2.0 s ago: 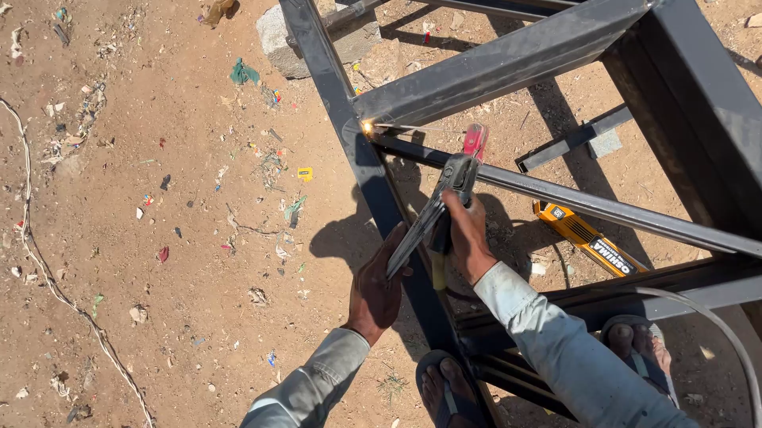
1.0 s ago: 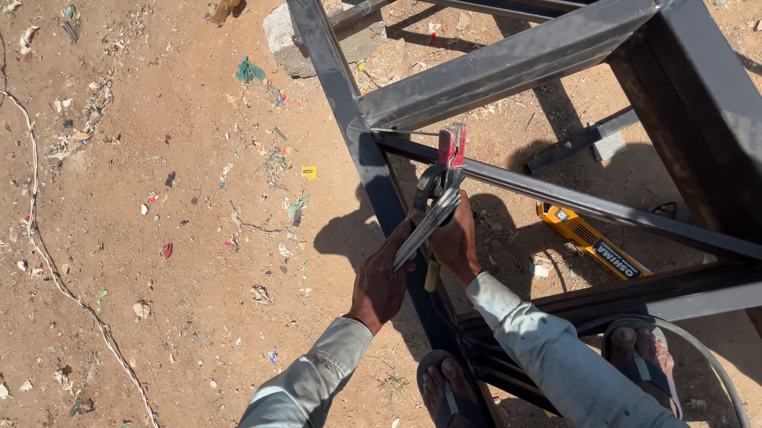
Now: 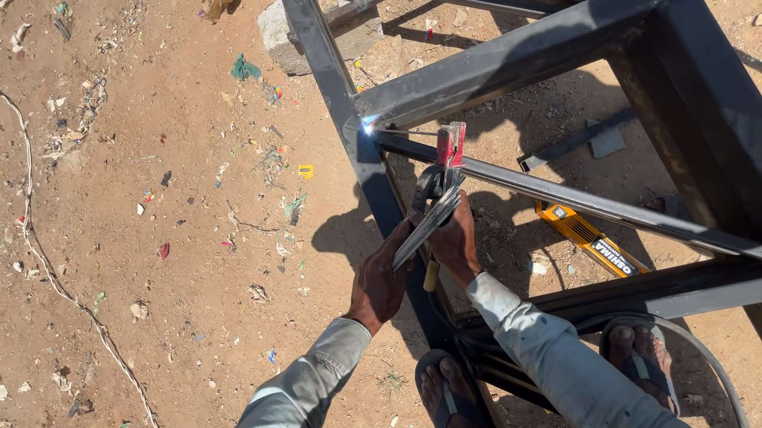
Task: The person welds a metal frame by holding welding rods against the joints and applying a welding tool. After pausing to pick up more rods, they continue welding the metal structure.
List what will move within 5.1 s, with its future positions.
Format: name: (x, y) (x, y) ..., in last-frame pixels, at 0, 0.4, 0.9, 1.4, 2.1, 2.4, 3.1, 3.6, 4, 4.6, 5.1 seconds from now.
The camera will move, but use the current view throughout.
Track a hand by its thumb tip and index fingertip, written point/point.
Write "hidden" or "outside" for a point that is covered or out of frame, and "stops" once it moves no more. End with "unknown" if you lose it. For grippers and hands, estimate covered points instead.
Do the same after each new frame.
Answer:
right hand: (413, 213)/(434, 197) (413, 213)/(434, 197) (412, 215)/(428, 202) (414, 215)/(425, 209) (410, 214)/(424, 208) (410, 214)/(425, 206) (410, 216)/(420, 211) stops

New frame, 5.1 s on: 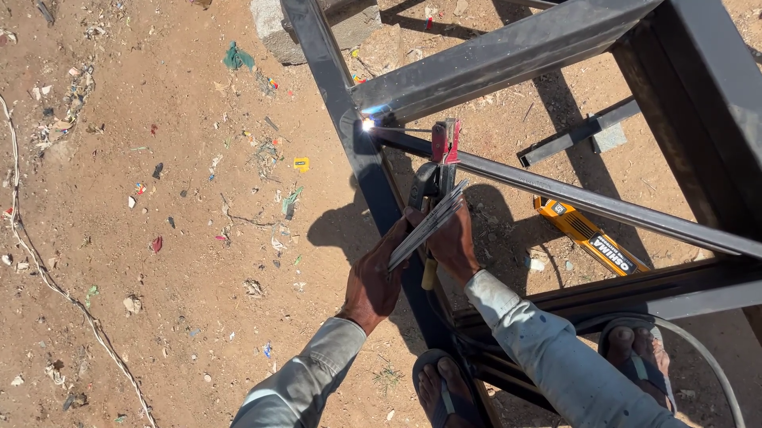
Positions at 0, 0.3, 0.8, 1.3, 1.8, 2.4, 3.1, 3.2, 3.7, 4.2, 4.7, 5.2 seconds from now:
red and black electrode holder: (438, 174) (436, 174) (435, 175) (434, 176) (432, 175) (432, 176) (429, 175) (429, 175) (427, 175) (426, 175) (525, 73) hidden
bundle of welding rods: (425, 227) (424, 227) (423, 228) (422, 228) (420, 227) (420, 227) (419, 229) (419, 228) (416, 229) (417, 228) (324, 209) (337, 213)
left hand: (402, 256)/(403, 217) (404, 255)/(403, 218) (403, 254)/(402, 219) (401, 254)/(400, 219) (400, 253)/(400, 218) (401, 252)/(401, 218) (399, 254)/(398, 218) (398, 254)/(398, 217) (395, 256)/(396, 217) (396, 253)/(396, 216) (339, 226)/(345, 236) (343, 259)/(340, 271)
right hand: (409, 212)/(420, 206) (408, 213)/(415, 213) (408, 213)/(419, 207) (406, 213)/(418, 208) (404, 214)/(418, 209) (403, 215)/(413, 214) (402, 215)/(416, 211) (402, 215)/(415, 211) (400, 215)/(416, 213) (397, 215)/(416, 207) (495, 147)/(531, 84) unknown

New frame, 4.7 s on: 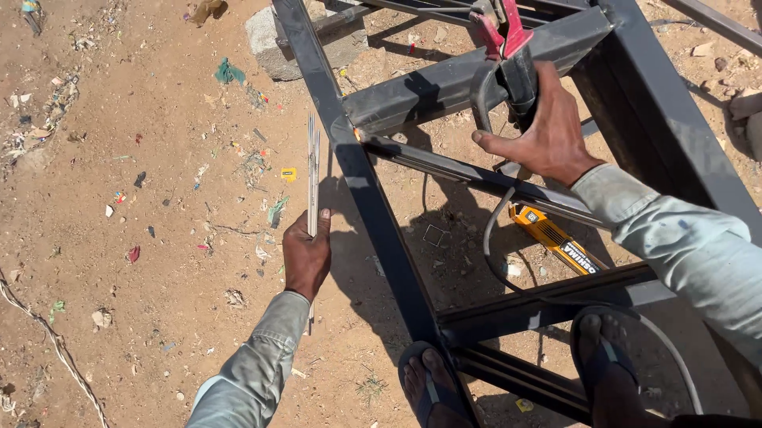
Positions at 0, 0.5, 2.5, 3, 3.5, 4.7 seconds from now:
red and black electrode holder: (512, 65) hidden outside outside outside (700, 106)
bundle of welding rods: (313, 196) (326, 201) (261, 23) (299, 26) (277, 156) (704, 134)
left hand: (329, 214)/(333, 224) (332, 246)/(329, 258) (282, 42)/(292, 57) (284, 72)/(289, 70) (259, 185)/(257, 185) (661, 159)/(672, 121)

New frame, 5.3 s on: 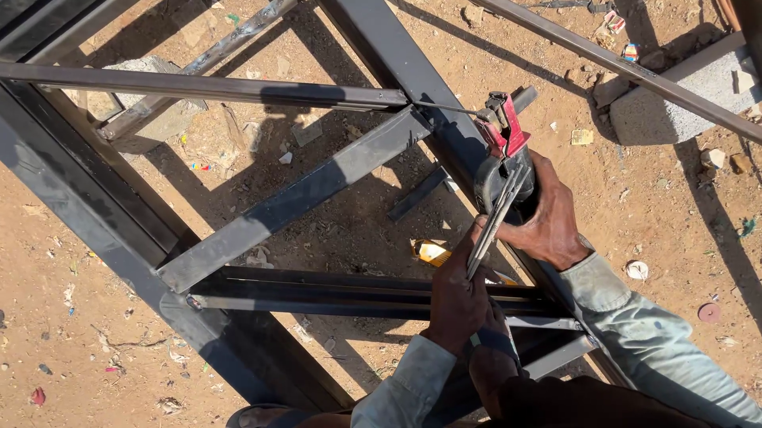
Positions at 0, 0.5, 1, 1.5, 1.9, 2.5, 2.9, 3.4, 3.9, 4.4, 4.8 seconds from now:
red and black electrode holder: (510, 163) (503, 162) (503, 161) (510, 153) (507, 155) (561, 177) (592, 108) (525, 153) (503, 155) (496, 157) (492, 164)
bundle of welding rods: (495, 221) (493, 219) (495, 220) (504, 219) (503, 222) (465, 183) (497, 199) (501, 225) (487, 216) (481, 221) (471, 221)
left hand: (482, 257)/(483, 220) (485, 251)/(481, 220) (484, 254)/(480, 221) (487, 251)/(484, 217) (487, 250)/(485, 215) (463, 233)/(470, 228) (485, 241)/(492, 217) (485, 252)/(484, 214) (476, 249)/(476, 214) (473, 251)/(474, 222) (470, 253)/(465, 218)
right hand: (480, 221)/(519, 149) (477, 221)/(514, 147) (477, 223)/(513, 149) (485, 215)/(519, 148) (484, 218)/(521, 149) (582, 176)/(539, 179) (545, 184)/(613, 102) (488, 213)/(521, 163) (472, 219)/(510, 153) (468, 223)/(510, 151) (460, 233)/(506, 151)

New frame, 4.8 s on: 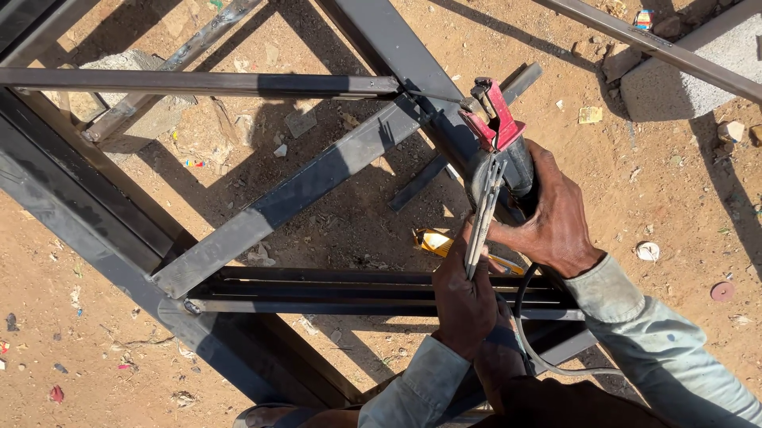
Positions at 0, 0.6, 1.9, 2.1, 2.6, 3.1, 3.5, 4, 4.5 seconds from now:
red and black electrode holder: (505, 155) (519, 135) (507, 154) (534, 133) (590, 117) (678, 68) (675, 91) (666, 57) (695, 45)
bundle of welding rods: (483, 216) (501, 216) (499, 207) (510, 202) (447, 193) (419, 189) (426, 187) (435, 190) (429, 187)
left hand: (482, 249)/(477, 213) (486, 249)/(481, 212) (481, 245)/(473, 204) (489, 241)/(482, 201) (459, 230)/(459, 201) (441, 225)/(442, 199) (442, 223)/(447, 199) (448, 227)/(451, 205) (444, 224)/(445, 202)
right hand: (471, 229)/(520, 140) (490, 202)/(525, 141) (480, 220)/(524, 143) (511, 189)/(526, 155) (543, 174)/(582, 124) (695, 42)/(660, 63) (700, 54)/(668, 80) (669, 38)/(651, 60) (658, 65)/(681, 69)

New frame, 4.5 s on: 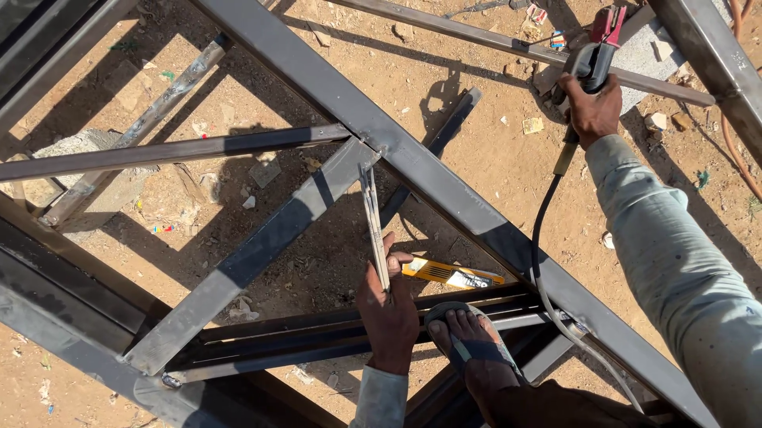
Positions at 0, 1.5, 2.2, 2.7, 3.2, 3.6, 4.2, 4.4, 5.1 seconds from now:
red and black electrode holder: (592, 62) (605, 70) (486, 160) (445, 182) (443, 183) (442, 182) (450, 174) (447, 176) (442, 176)
bundle of welding rods: (374, 227) (396, 222) (471, 264) (436, 247) stops
left hand: (392, 262)/(393, 238) (403, 261)/(405, 244) (446, 276)/(440, 239) (433, 271)/(424, 235) (432, 268)/(425, 233) (432, 269)/(427, 236) (437, 270)/(422, 232) stops
right hand: (565, 82)/(586, 82) (585, 79)/(595, 88) (462, 225)/(494, 161) (428, 240)/(452, 172) (427, 241)/(450, 172) (427, 241)/(448, 173) (433, 238)/(461, 163) (433, 238)/(458, 165) (429, 238)/(450, 166)

